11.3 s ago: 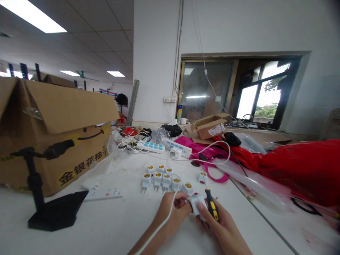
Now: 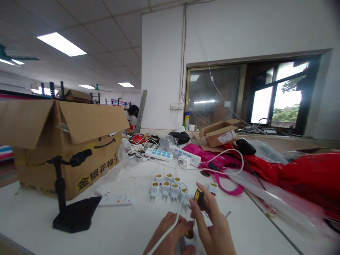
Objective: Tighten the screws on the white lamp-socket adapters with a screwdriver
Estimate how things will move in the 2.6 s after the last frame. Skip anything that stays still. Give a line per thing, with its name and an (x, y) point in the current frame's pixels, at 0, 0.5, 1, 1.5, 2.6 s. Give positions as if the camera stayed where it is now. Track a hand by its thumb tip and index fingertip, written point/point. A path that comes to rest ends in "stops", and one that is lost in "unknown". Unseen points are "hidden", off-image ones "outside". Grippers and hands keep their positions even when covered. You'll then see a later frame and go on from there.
black and yellow screwdriver: (198, 200) (201, 201) (199, 203) (199, 203) (201, 209)
left hand: outside/(197, 232) (193, 229)/(195, 227) (195, 226)/(193, 233) (198, 213)/(200, 228) (200, 216)/(189, 230)
right hand: (193, 203)/(196, 185) (196, 204)/(200, 189) (196, 210)/(199, 190) (193, 209)/(196, 192) (196, 213)/(201, 194)

